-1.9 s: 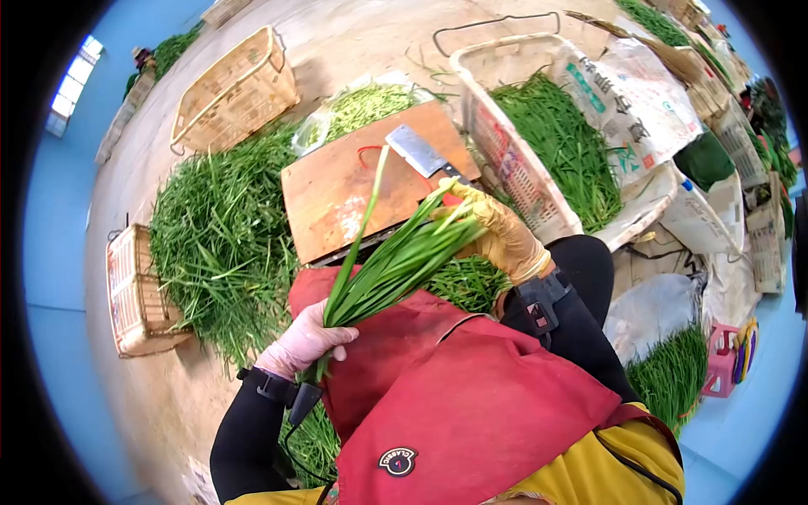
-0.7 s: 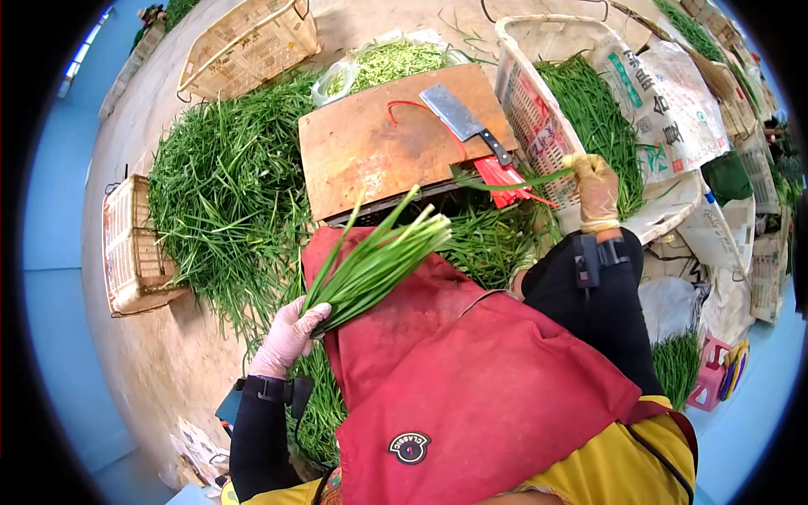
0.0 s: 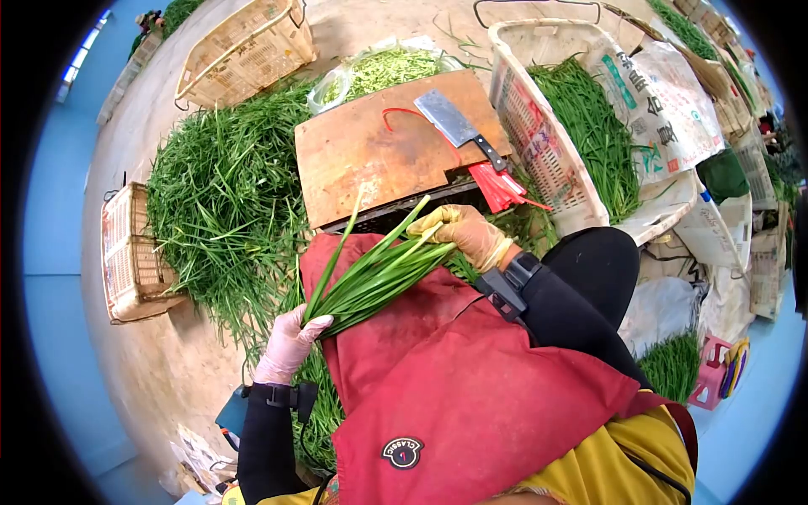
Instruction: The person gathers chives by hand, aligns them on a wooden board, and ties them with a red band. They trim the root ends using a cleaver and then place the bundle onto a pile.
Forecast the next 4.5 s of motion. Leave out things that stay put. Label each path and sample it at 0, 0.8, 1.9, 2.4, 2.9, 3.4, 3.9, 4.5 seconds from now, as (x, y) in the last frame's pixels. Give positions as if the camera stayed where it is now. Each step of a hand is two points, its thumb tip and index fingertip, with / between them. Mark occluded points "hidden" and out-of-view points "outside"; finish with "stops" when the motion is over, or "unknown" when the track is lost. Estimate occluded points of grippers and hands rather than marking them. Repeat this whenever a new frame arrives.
left hand: (330, 314)/(331, 307) (319, 312)/(326, 311) (315, 305)/(324, 326) (312, 307)/(323, 327) (318, 311)/(329, 326) (320, 313)/(329, 324) (320, 314)/(328, 321) (322, 321)/(328, 315)
right hand: (428, 235)/(417, 227) (459, 226)/(452, 223) (404, 228)/(397, 228) (411, 231)/(403, 217) (414, 237)/(403, 211) (408, 229)/(402, 213) (452, 213)/(446, 183) (430, 228)/(438, 238)

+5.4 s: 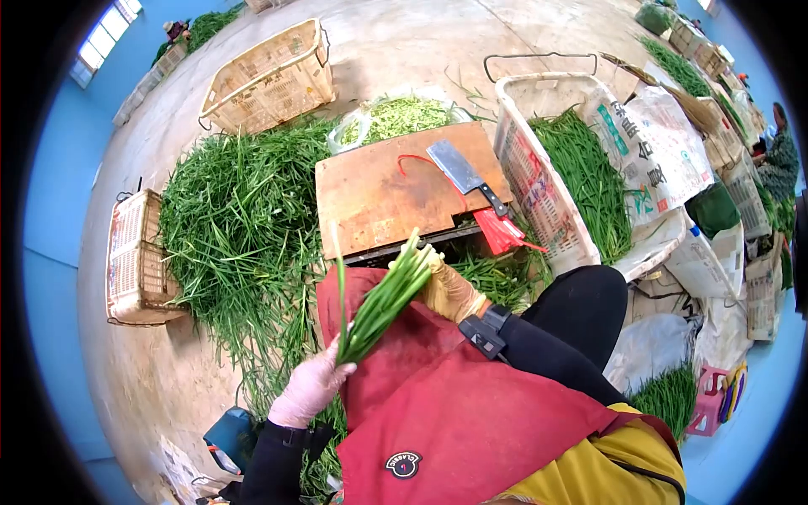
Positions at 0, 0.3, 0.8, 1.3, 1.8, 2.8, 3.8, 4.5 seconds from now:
bunch of green chives: (381, 307) (402, 315) (430, 327) (430, 318) (425, 316) (417, 310) (433, 305) (408, 216)
left hand: (353, 365)/(346, 322) (374, 401)/(374, 348) (430, 326)/(455, 320) (433, 325)/(446, 312) (407, 304)/(436, 305) (410, 321)/(428, 304) (437, 311)/(452, 307) (383, 244)/(390, 206)
right hand: (433, 253)/(402, 247) (450, 243)/(407, 243) (458, 248)/(410, 261) (480, 276)/(448, 269) (471, 248)/(445, 238) (484, 226)/(479, 210) (445, 260)/(420, 245) (506, 145)/(506, 138)

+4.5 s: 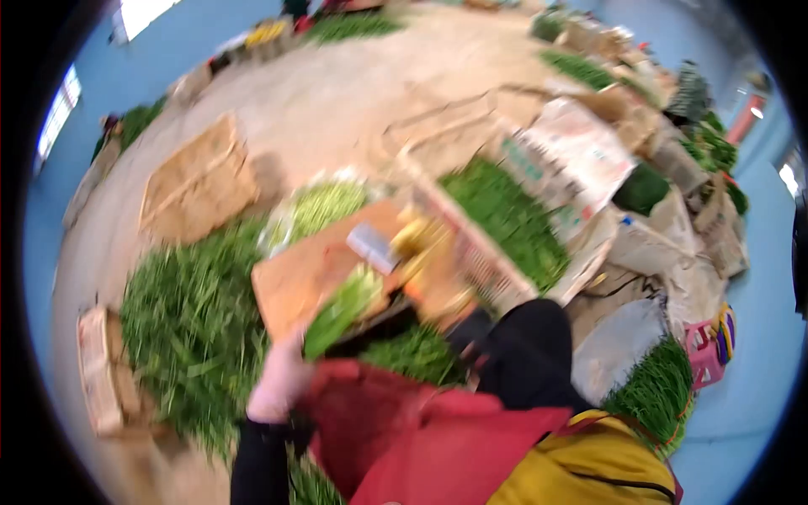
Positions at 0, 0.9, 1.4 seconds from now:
bunch of green chives: (335, 318) (323, 260) (336, 256)
black-handled cleaver: (379, 252) (385, 240) (390, 237)
left hand: (320, 347)/(317, 313) (313, 273)/(311, 256) (324, 269)/(325, 245)
right hand: (400, 235)/(399, 227) (412, 258)/(405, 235) (381, 277)/(380, 260)

